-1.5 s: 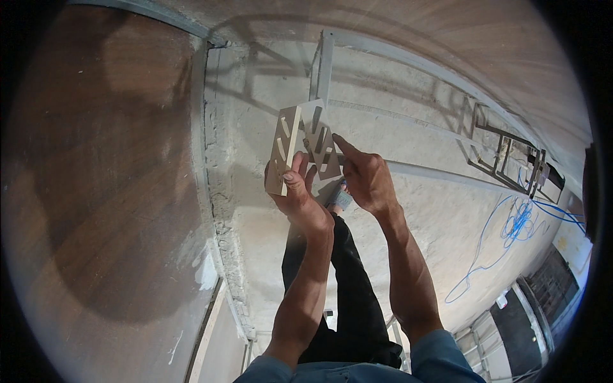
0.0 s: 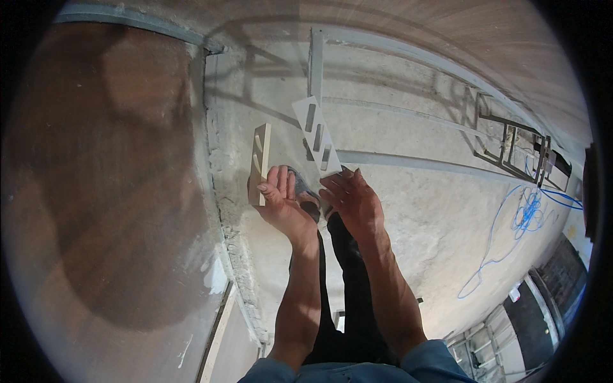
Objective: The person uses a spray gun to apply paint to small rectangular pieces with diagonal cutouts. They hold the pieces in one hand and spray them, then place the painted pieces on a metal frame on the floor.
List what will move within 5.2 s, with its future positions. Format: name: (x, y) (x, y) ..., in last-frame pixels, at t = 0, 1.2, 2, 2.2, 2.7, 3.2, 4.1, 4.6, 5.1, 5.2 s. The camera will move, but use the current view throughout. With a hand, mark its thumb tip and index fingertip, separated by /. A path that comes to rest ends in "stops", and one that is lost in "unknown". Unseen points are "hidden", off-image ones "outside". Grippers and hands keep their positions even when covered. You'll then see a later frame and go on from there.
white rectangular piece with diagonal slots: (260, 164) (269, 170) (315, 155) (325, 156) (332, 157) (332, 156) (337, 157) stops
white rectangular piece with diagonal slots: (317, 137) (321, 141) (350, 156) (358, 154) stops
left hand: (261, 186)/(257, 173) (288, 192)/(249, 183) (332, 177)/(296, 164) (342, 178)/(306, 164) (351, 188)/(316, 168) (310, 185)/(312, 165) (315, 176)/(328, 165) (316, 170)/(334, 161) (320, 166)/(341, 158) (320, 165)/(340, 158)
right hand: (359, 172)/(337, 169) (349, 171)/(326, 167) (374, 187)/(349, 178) (375, 188)/(356, 174) (375, 186)/(354, 174) (376, 187)/(349, 175) (374, 189)/(351, 180) (374, 188)/(355, 181) stops

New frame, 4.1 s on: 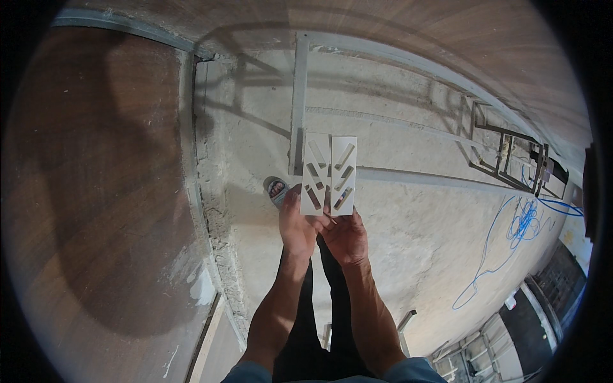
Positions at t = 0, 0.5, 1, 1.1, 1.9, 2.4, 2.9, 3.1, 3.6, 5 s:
left hand: (290, 195)/(306, 182) (292, 188)/(313, 178) (296, 183)/(321, 175) (296, 183)/(319, 175) (299, 186)/(319, 179) (300, 188)/(322, 178) (299, 187)/(321, 177) (300, 188)/(323, 176) (299, 183)/(319, 175) (308, 182)/(327, 186)
right hand: (358, 209)/(332, 198) (357, 208)/(336, 200) (359, 205)/(338, 195) (360, 205)/(338, 196) (363, 205)/(342, 205) (364, 206)/(342, 206) (370, 203)/(341, 197) (375, 204)/(341, 196) (382, 200)/(351, 197) (370, 188)/(334, 179)

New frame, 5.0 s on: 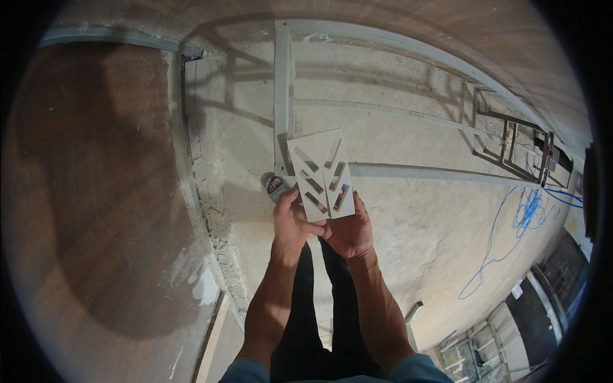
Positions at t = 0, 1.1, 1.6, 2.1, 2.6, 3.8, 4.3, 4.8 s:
white rectangular piece with diagonal slots: (310, 180) (318, 182) (324, 181) (326, 182) (299, 172) (279, 176) (286, 179) (294, 177)
white rectangular piece with diagonal slots: (336, 175) (338, 174) (340, 173) (341, 173) (319, 158) (307, 156) (313, 159) (315, 156)
left hand: (290, 186)/(312, 190) (338, 115)/(323, 126) (324, 127)/(329, 125) (322, 133)/(328, 128) (284, 121)/(294, 110) (270, 117)/(256, 121) (278, 111)/(266, 112) (269, 119)/(266, 118)
right hand: (360, 190)/(320, 181) (378, 190)/(332, 184) (390, 187)/(340, 183) (394, 191)/(352, 185) (375, 177)/(324, 176) (367, 171)/(321, 172) (372, 167)/(328, 169) (381, 168)/(338, 170)

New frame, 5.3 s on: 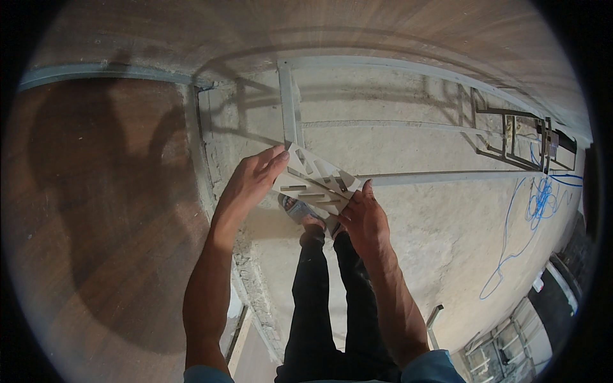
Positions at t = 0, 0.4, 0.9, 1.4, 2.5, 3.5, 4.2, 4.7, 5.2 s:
white rectangular piece with diagonal slots: (308, 194) (305, 205) (291, 135) (290, 86) (304, 72) stops
left hand: (284, 153)/(279, 149) (275, 162)/(274, 162) (180, 90)/(211, 103) (194, 46)/(217, 74) (221, 190)/(228, 196) outside (247, 195)/(243, 173) (269, 177)/(267, 155) (266, 183)/(270, 170)
right hand: (373, 180)/(339, 183) (370, 192)/(339, 199) (365, 52)/(329, 94) outside/(295, 38) (407, 134)/(402, 120) (451, 374)/(428, 367) outside outside outside

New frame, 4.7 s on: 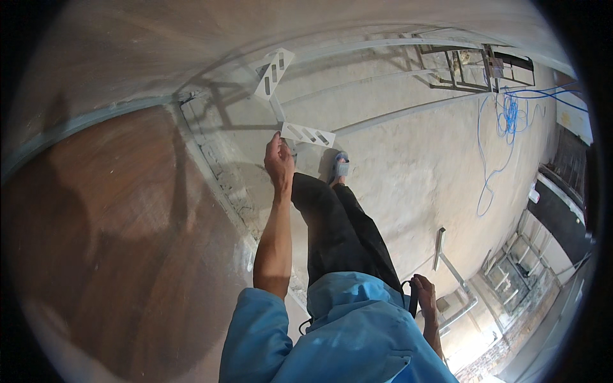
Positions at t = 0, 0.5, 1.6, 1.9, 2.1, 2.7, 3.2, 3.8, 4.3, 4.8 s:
left hand: (282, 144)/(277, 133) (282, 148)/(280, 142) (291, 236)/(288, 232) (323, 255)/(320, 260) (353, 264)/(357, 256) (335, 211)/(335, 196) (311, 199)/(299, 193) (307, 201)/(305, 193) (310, 215)/(316, 205) (326, 215)/(332, 199)
right hand: (415, 280)/(413, 276) (410, 280)/(409, 277) (419, 317)/(415, 307) (396, 306)/(393, 298) (386, 273)/(375, 269) (328, 207)/(325, 210) (308, 188)/(292, 191) (312, 201)/(302, 204) (308, 216)/(303, 216) (324, 217)/(316, 213)

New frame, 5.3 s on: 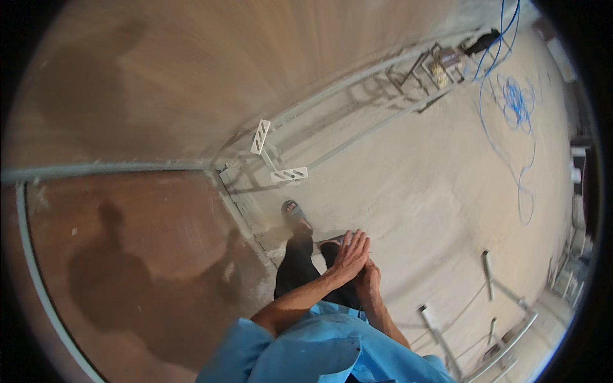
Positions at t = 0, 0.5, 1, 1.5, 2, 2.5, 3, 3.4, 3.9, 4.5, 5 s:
left hand: (366, 256)/(368, 240) (487, 291)/(490, 287) (550, 223)/(553, 214) (572, 206)/(576, 201) (575, 174)/(575, 169) (580, 147)/(579, 145) unknown
right hand: (367, 261)/(358, 256) (495, 291)/(486, 280) (556, 224)/(549, 219) (575, 202)/(571, 204) (579, 175)/(577, 180) unknown

